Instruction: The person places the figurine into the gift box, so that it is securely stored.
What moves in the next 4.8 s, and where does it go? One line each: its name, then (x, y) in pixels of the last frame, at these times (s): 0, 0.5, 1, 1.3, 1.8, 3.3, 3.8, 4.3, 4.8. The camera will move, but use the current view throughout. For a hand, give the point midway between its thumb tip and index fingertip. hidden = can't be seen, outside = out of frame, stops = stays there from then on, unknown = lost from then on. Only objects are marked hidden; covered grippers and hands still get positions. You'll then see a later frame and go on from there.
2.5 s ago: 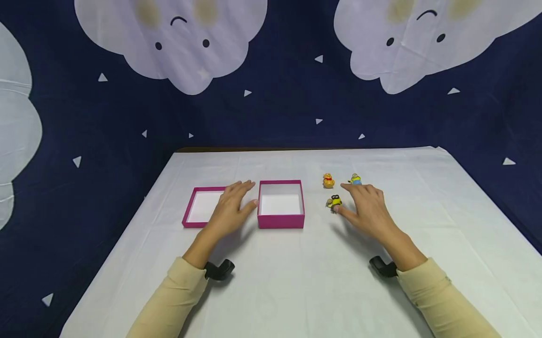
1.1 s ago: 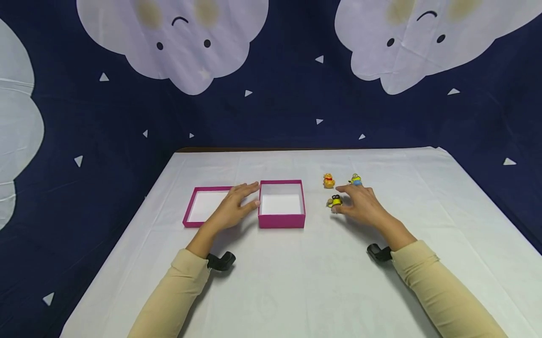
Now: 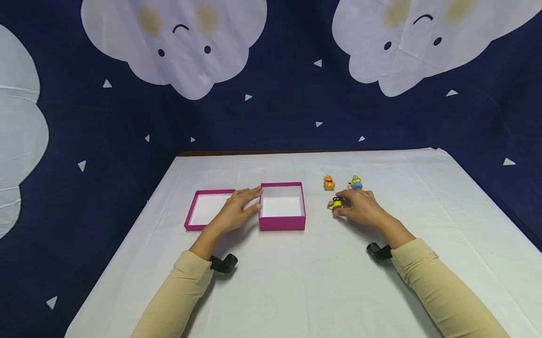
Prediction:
yellow minion figurine with black goggles: (336, 204) (334, 200) (324, 196) (314, 194) (300, 194) (276, 200) (274, 204) (273, 208) (271, 210)
right hand: (337, 204) (335, 200) (324, 196) (315, 194) (299, 194) (275, 200) (272, 204) (272, 208) (272, 210)

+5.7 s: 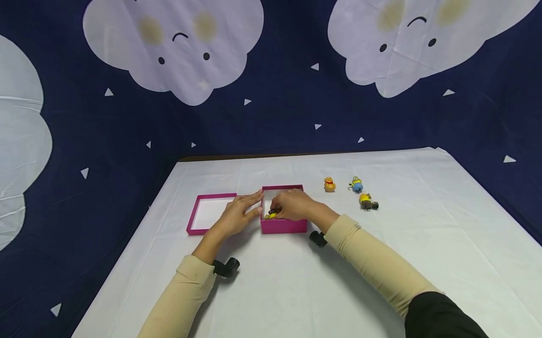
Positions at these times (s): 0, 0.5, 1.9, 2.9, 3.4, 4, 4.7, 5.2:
right hand: (274, 215) (274, 216) (282, 204) (319, 180) (324, 179) (328, 181) stops

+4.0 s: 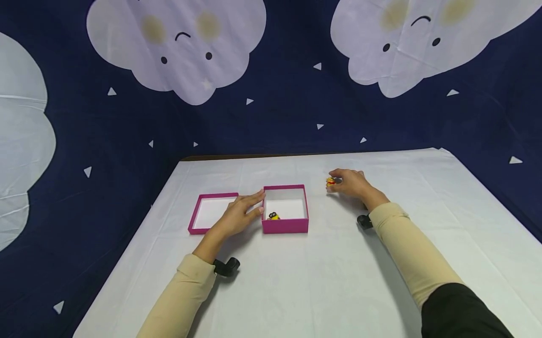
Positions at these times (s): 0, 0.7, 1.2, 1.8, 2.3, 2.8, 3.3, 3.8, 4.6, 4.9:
orange Winnie the Pooh figurine: (331, 183) (331, 183) (332, 180) (321, 181) (310, 186) (300, 194) (291, 203) (290, 208) (290, 212) (290, 214)
right hand: (329, 181) (331, 183) (331, 180) (320, 181) (310, 185) (299, 194) (291, 204) (289, 211) (292, 215) (292, 216)

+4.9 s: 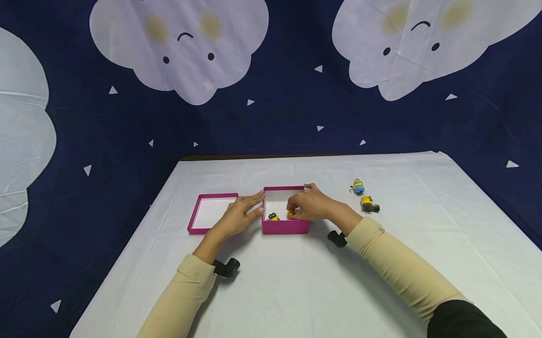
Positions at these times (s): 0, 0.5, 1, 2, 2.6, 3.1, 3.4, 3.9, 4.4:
right hand: (292, 217) (291, 217) (293, 218) (306, 200) (342, 187) (364, 190) (369, 194) (371, 200) (370, 201)

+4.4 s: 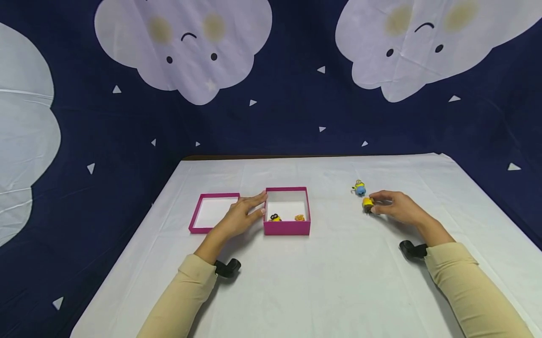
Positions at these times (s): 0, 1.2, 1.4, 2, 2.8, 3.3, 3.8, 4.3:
yellow minion figurine with dark overalls: (368, 205) (338, 190) (327, 189) (299, 191) (278, 196) (276, 198) (275, 201) (276, 203)
right hand: (372, 202) (341, 188) (330, 187) (300, 189) (279, 193) (276, 196) (275, 199) (274, 201)

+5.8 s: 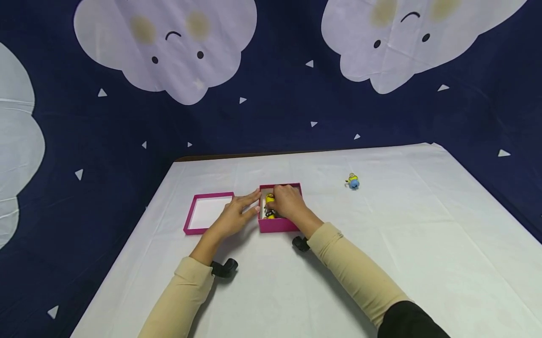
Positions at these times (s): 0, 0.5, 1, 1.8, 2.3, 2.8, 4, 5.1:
right hand: (271, 204) (272, 203) (272, 203) (270, 203) (274, 188) (294, 178) (349, 170) (352, 178)

